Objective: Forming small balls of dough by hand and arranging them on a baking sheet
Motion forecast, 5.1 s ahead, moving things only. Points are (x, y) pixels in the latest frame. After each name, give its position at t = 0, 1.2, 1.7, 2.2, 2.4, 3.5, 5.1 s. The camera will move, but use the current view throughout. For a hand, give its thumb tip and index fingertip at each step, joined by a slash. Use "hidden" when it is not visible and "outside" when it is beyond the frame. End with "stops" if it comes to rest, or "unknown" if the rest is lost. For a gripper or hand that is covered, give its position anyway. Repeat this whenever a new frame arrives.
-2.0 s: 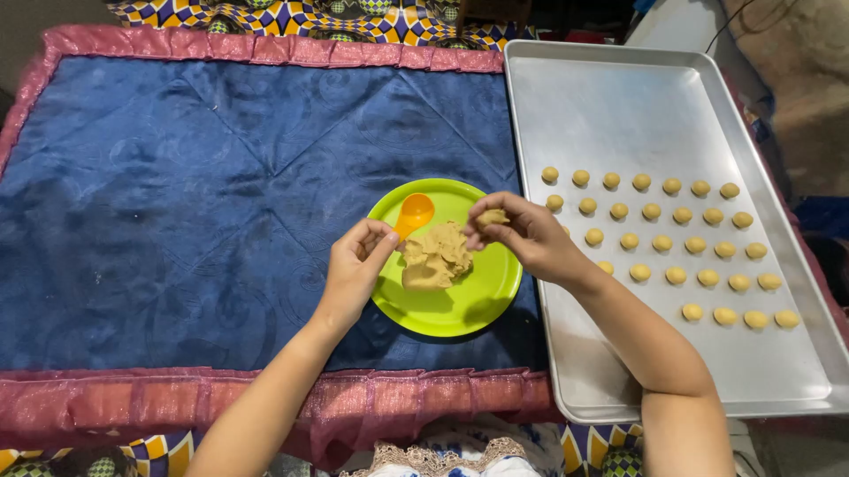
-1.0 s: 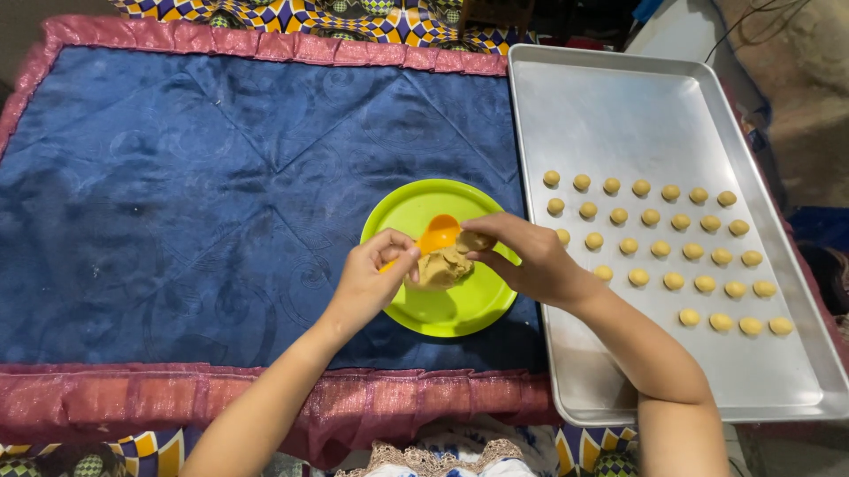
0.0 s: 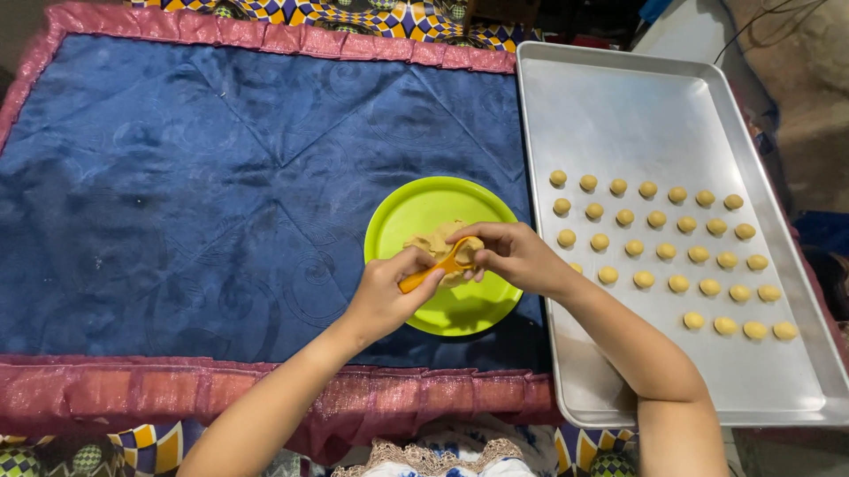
orange measuring spoon: (440, 266) (441, 269) (432, 257) (437, 263) (436, 265) (465, 268) (465, 268)
small dough ball: (466, 252) (470, 253) (459, 239) (467, 244) (463, 248) (506, 192) hidden
left hand: (436, 273)/(433, 269) (440, 275)/(437, 271) (431, 263)/(430, 258) (437, 269)/(434, 267) (435, 270)/(432, 268) (427, 120)/(475, 61) (522, 203)/(564, 174)
right hand: (471, 254)/(452, 239) (467, 237)/(458, 234) (460, 254)/(450, 217) (455, 249)/(449, 230) (455, 243)/(446, 230) (490, 214)/(487, 173) (488, 255)/(472, 170)

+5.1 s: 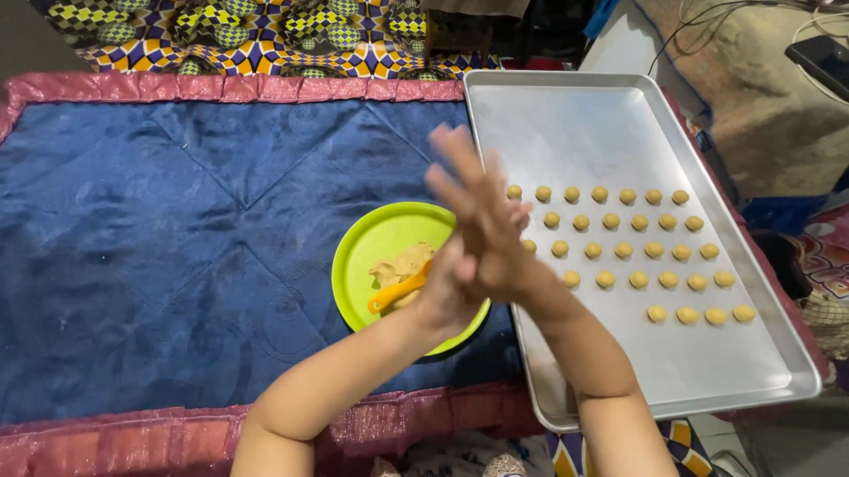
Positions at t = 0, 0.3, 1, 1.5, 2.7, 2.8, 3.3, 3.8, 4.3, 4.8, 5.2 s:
small dough ball: hidden hidden hidden hidden hidden hidden hidden hidden (439, 227) (482, 208) (477, 209)
left hand: (466, 223)/(506, 193) (469, 237)/(503, 201) (474, 226)/(512, 204) (435, 206)/(474, 172) (454, 237)/(497, 189) (442, 191)/(483, 176) (434, 221)/(473, 173) (467, 223)/(500, 177) (432, 176)/(468, 171) (471, 200)/(492, 163) (488, 220)/(493, 188)
right hand: (437, 274)/(412, 198) (426, 287)/(396, 215) (454, 278)/(420, 193) (419, 334)/(389, 243) (434, 316)/(407, 202) (448, 309)/(418, 195) (449, 311)/(393, 224) (445, 273)/(421, 191) (435, 269)/(441, 175) (454, 223)/(462, 181) (466, 213)/(471, 186)

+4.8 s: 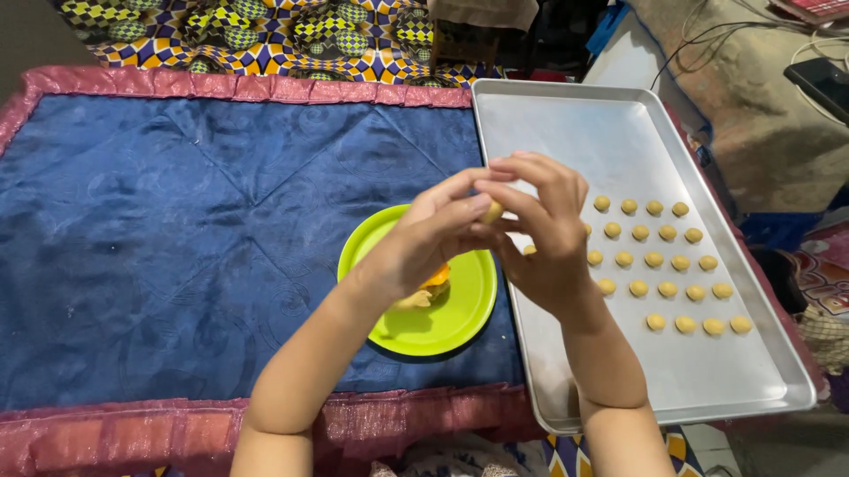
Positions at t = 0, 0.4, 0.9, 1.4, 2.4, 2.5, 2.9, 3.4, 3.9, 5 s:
small dough ball: (491, 211) (487, 212) (483, 215) (486, 220) (480, 225) (479, 225) (487, 232) (479, 235) (487, 241) (476, 230)
left hand: (481, 202)/(501, 168) (496, 223)/(501, 193) (500, 224)/(497, 192) (499, 227)/(494, 188) (497, 236)/(497, 195) (497, 238)/(496, 194) (494, 236)/(505, 199) (493, 243)/(512, 200) (490, 242)/(507, 201) (494, 240)/(506, 189)
right hand: (463, 225)/(473, 183) (475, 215)/(482, 188) (474, 216)/(485, 188) (477, 220)/(492, 186) (466, 231)/(488, 202) (471, 228)/(487, 205) (469, 233)/(493, 207) (472, 238)/(484, 222) (470, 240)/(480, 231) (471, 231)/(482, 217)

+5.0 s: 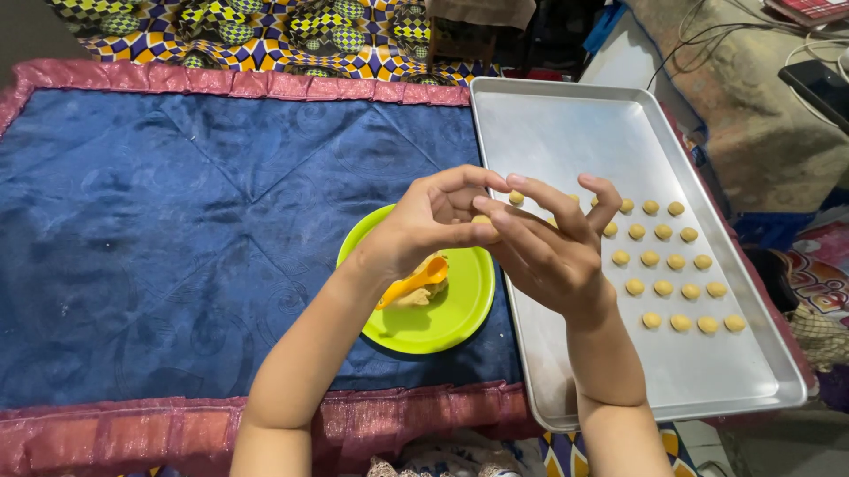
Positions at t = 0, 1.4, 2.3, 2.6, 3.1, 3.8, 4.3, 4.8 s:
orange measuring spoon: (421, 277) (421, 277) (421, 277) (421, 277) (421, 277) (419, 259) (375, 231) (379, 234)
small dough ball: hidden (528, 213) (666, 301) (663, 301) (639, 301) (615, 305) stops
left hand: (498, 232)/(510, 182) (480, 195)/(518, 166) (547, 263)/(572, 244) (548, 265)/(572, 248) (530, 277)/(550, 252) (401, 274)/(398, 267) (370, 246)/(370, 246) (373, 248)/(374, 249)
right hand: (474, 224)/(486, 209) (500, 213)/(511, 201) (625, 322)/(625, 304) (624, 327)/(622, 306) (614, 320)/(618, 300) (458, 257)/(451, 237) (424, 283)/(418, 254) (426, 274)/(420, 258)

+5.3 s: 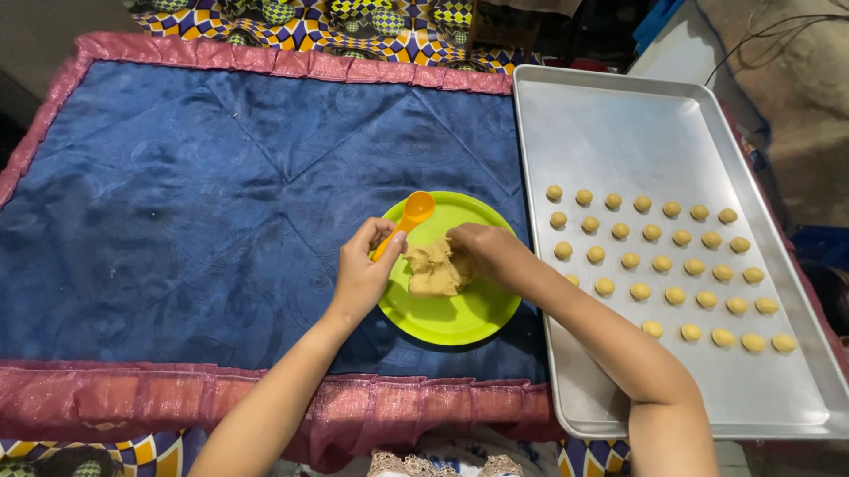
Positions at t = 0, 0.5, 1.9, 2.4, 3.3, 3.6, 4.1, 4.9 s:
orange measuring spoon: (407, 221) (405, 220) (408, 224) (409, 225) (437, 257) (437, 255) (442, 264) (445, 266)
small piece of dough: hidden (474, 236) hidden hidden (454, 245) (455, 247) (462, 255) (465, 258)
left hand: (402, 234)/(402, 236) (397, 232)/(399, 233) (400, 236)/(402, 236) (402, 238)/(404, 237) (430, 269)/(428, 266) (427, 268)/(427, 264) (437, 273)/(435, 270) (438, 275)/(436, 271)
right hand: (461, 255)/(451, 243) (471, 235)/(458, 231) (483, 217)/(474, 216) (472, 227)/(464, 207) (448, 251)/(457, 239) (459, 267)/(459, 223) (463, 270)/(442, 237) (462, 249)/(447, 251)

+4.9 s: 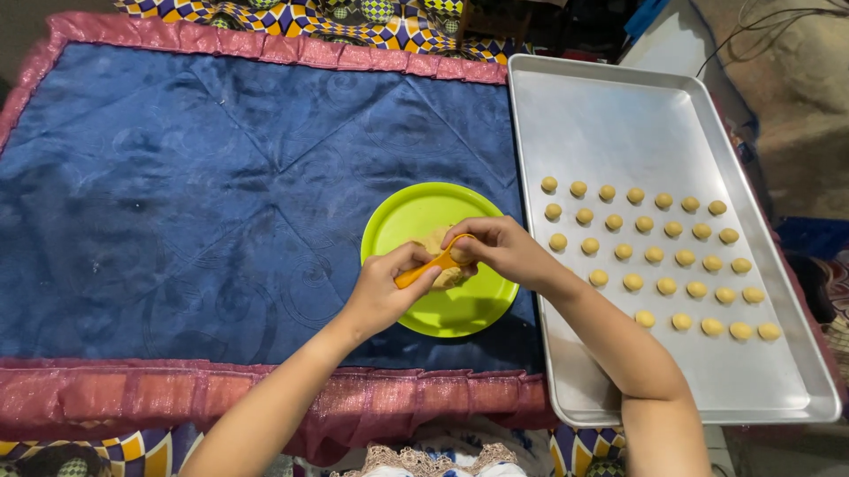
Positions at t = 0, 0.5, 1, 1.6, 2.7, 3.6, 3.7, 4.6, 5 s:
small piece of dough: (462, 252) (458, 248) (449, 233) (449, 234) (459, 243) (461, 243) (461, 244) (492, 238) (500, 209)
left hand: (435, 269)/(432, 265) (431, 267)/(430, 263) (424, 257)/(423, 254) (424, 257)/(424, 256) (431, 267)/(429, 262) (433, 268)/(431, 262) (432, 268)/(431, 262) (443, 247)/(425, 203) (455, 147)/(476, 84)
right hand: (459, 243)/(443, 244) (461, 236)/(442, 236) (489, 247)/(476, 230) (477, 236)/(478, 234) (458, 252)/(448, 224) (449, 253)/(443, 228) (450, 250)/(443, 231) (488, 238)/(492, 230) (508, 217)/(504, 191)

